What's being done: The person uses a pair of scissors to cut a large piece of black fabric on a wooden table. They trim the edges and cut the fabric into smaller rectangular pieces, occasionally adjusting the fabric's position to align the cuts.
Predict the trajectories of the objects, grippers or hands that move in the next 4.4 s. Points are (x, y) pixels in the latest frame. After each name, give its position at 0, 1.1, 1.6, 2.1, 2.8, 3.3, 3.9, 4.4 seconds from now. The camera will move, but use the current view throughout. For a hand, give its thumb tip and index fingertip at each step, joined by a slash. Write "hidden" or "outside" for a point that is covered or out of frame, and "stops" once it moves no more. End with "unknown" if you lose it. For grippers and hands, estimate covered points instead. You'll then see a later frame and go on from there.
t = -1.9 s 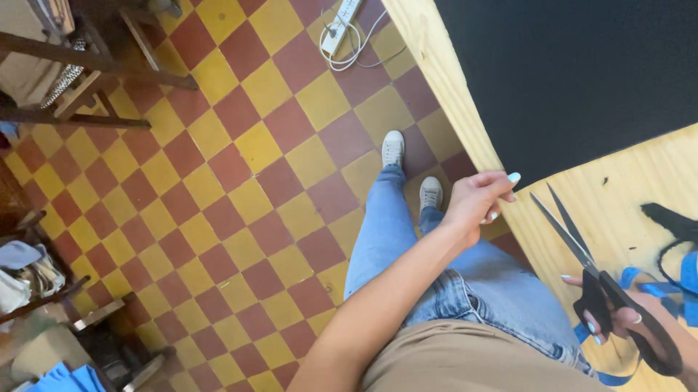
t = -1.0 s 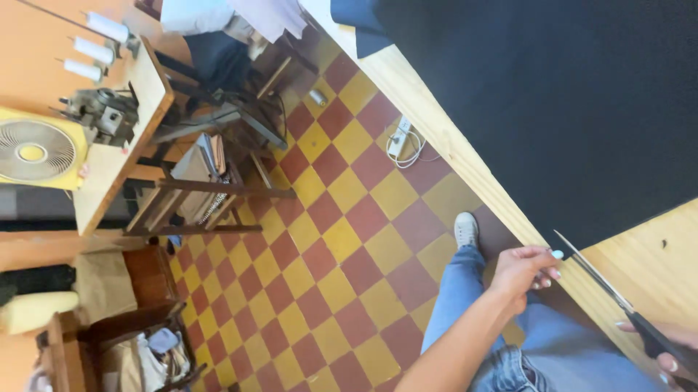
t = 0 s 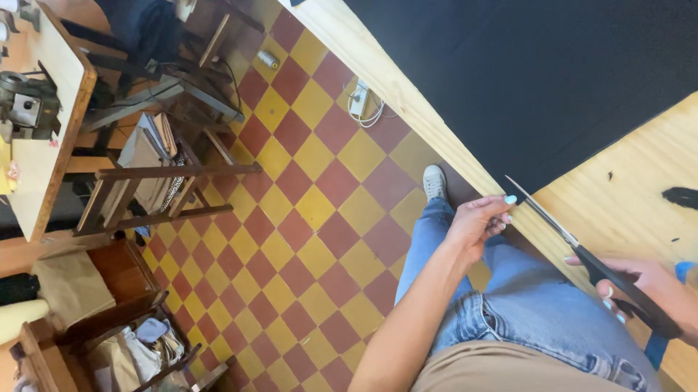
black-handled scissors: (580, 250) (581, 252) (574, 239) (575, 238) (556, 215) (558, 210) (551, 200) (556, 198)
large black fabric sheet: (534, 71) (533, 85) (534, 91) (536, 91) (532, 87) (529, 91) (522, 93) (521, 93)
right hand: (590, 280)/(569, 261) (582, 279)/(572, 272) (572, 264)/(563, 261) (578, 271)/(571, 265) (554, 240)/(547, 241) (564, 245)/(555, 241) (557, 231)/(547, 230) (564, 231)/(556, 230)

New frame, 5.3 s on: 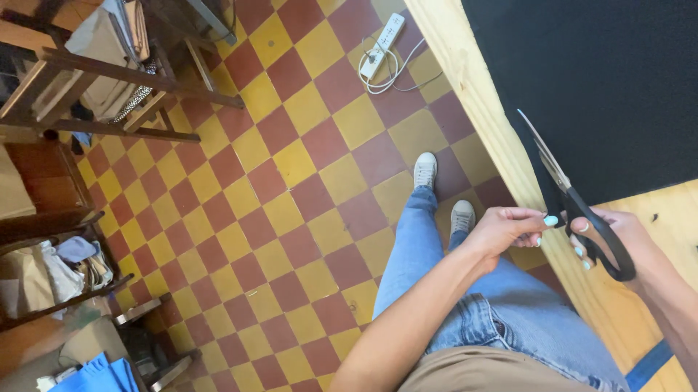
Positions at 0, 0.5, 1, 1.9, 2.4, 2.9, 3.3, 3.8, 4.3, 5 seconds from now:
black-handled scissors: (570, 194) (569, 195) (569, 171) (565, 150) (554, 136) (548, 129) (547, 128) (539, 110) (537, 99) (528, 86)
large black fabric sheet: (598, 93) (596, 93) (602, 83) (605, 70) (603, 54) (595, 41) (591, 40) (582, 23) (579, 24) (575, 21)
thin black fabric strip: (548, 187) (545, 190) (548, 177) (546, 174) (541, 167) (538, 165) (532, 162) (521, 148) (518, 147) (513, 140)
left hand: (550, 221)/(550, 221) (551, 225)/(552, 224) (558, 226)/(560, 224) (558, 233)/(559, 232) (554, 235)/(554, 235) (549, 233)/(549, 234) (539, 232)/(542, 233) (528, 230)/(529, 232) (528, 235)/(527, 238) (526, 234)/(524, 239)
right hand: (570, 223)/(563, 225) (567, 221)/(565, 230) (561, 196)/(554, 206) (561, 175)/(556, 183) (549, 157)/(545, 169) (542, 152)/(532, 164) (539, 152)/(544, 166) (533, 136)/(543, 149) (532, 126)/(521, 140) (522, 108)/(526, 128)

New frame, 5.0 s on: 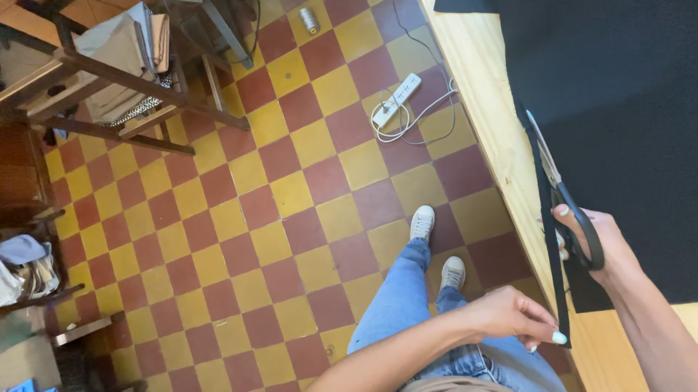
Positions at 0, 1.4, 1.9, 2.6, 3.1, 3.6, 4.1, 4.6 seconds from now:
black-handled scissors: (560, 188) (550, 164) (547, 153) (543, 138) (537, 136) (603, 212) (624, 208) (628, 205)
large black fabric sheet: (616, 150) (622, 136) (624, 134) (625, 128) (621, 121) (632, 90) stops
thin black fabric strip: (552, 242) (551, 247) (550, 242) (550, 238) (542, 234) (478, 146) hidden hidden
left hand: (563, 337)/(557, 338) (564, 342)/(562, 342) (562, 343)/(563, 344) (553, 345)/(557, 351) (548, 337)/(551, 339) (418, 119)/(420, 118) (530, 95)/(559, 48) (492, 33)/(522, 23)
right hand: (553, 208)/(553, 224) (543, 176)/(535, 198) (537, 165)/(531, 187) (533, 150)/(528, 174) (523, 153)/(525, 170) (595, 225)/(565, 235) (593, 218)/(572, 221) (599, 208)/(584, 208)

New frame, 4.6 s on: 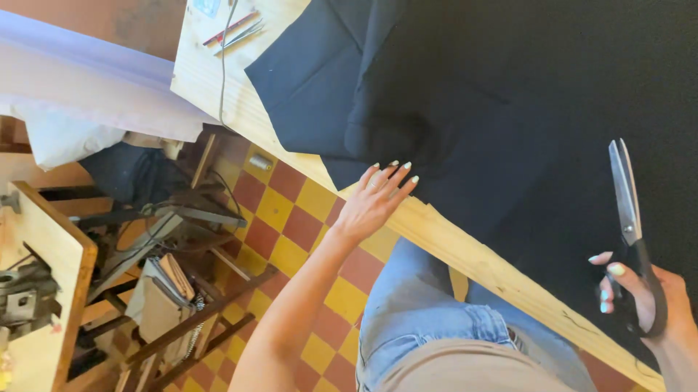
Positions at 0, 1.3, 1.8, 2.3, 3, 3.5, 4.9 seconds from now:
black-handled scissors: (635, 244) (416, 309) (400, 263) (411, 252) (421, 263) (412, 265) (402, 249)
large black fabric sheet: (545, 131) (431, 155) (381, 116) (381, 116) (381, 116) (381, 116) (412, 135)
black fabric piece with curved cutout: (311, 87) (311, 87) (311, 87) (311, 87) (357, 62) (318, 40) (287, 52)
left hand: (397, 197)/(414, 180) (359, 178)/(376, 175) (397, 181)/(413, 179) (385, 179)/(400, 164) (325, 21)/outside (259, 17)/(243, 2) (355, 115)/(353, 106)
right hand: (609, 265)/(597, 262) (394, 321)/(394, 306) (381, 270)/(377, 264) (391, 258)/(388, 252) (409, 272)/(396, 268) (398, 276)/(388, 270) (381, 259)/(377, 255)

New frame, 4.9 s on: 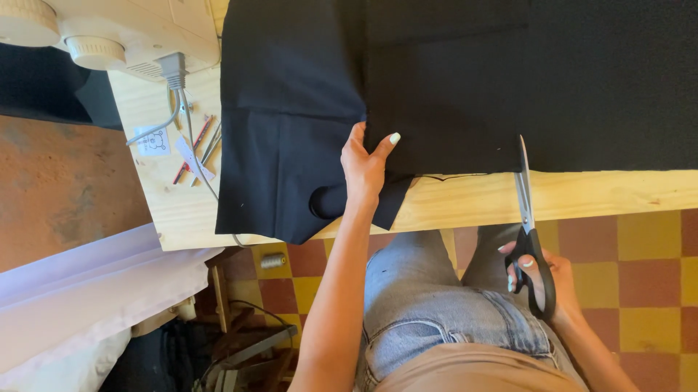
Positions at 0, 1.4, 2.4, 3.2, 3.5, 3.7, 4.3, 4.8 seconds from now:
black-handled scissors: (529, 231) (529, 234) (525, 232) (523, 212) (524, 203) (523, 191) (519, 188) (524, 171)
large black fabric sheet: (534, 87) (536, 85) (531, 87) (530, 87) (529, 82) (544, 68) (561, 46) (576, 32)
left hand: (393, 135)/(381, 130) (489, 166)/(495, 173) (488, 164)/(495, 174) (496, 172)/(496, 176) (496, 172)/(495, 176) (496, 173)/(496, 177) (497, 175)/(500, 176) (499, 176)/(502, 175)
right hand: (519, 255)/(503, 255) (519, 259)/(504, 260) (509, 265)/(505, 260) (505, 233)/(499, 241) (511, 221)/(497, 228) (510, 212)/(499, 221) (503, 209)/(497, 218) (503, 191)/(503, 210)

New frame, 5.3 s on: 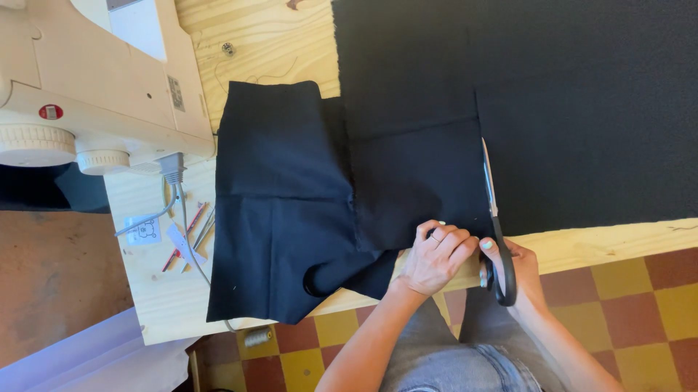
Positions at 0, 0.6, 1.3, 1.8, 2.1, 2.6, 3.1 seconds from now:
black-handled scissors: (495, 220) (495, 210) (499, 189) (499, 172) (499, 160) (492, 148) (489, 135)
large black fabric sheet: (521, 118) (518, 107) (502, 107) (493, 110) (494, 113) (494, 113) (499, 117)
left hand: (472, 245)/(475, 241) (466, 247)/(471, 244) (468, 247)/(469, 243) (464, 249)/(468, 243) (464, 250)/(467, 245) (463, 253)/(466, 249) (466, 257)/(466, 253)
right hand: (479, 237)/(484, 259) (482, 227)/(484, 255) (490, 208)/(498, 236) (488, 189)/(505, 221) (492, 175)/(509, 207) (483, 163)/(501, 197) (478, 150)/(490, 182)

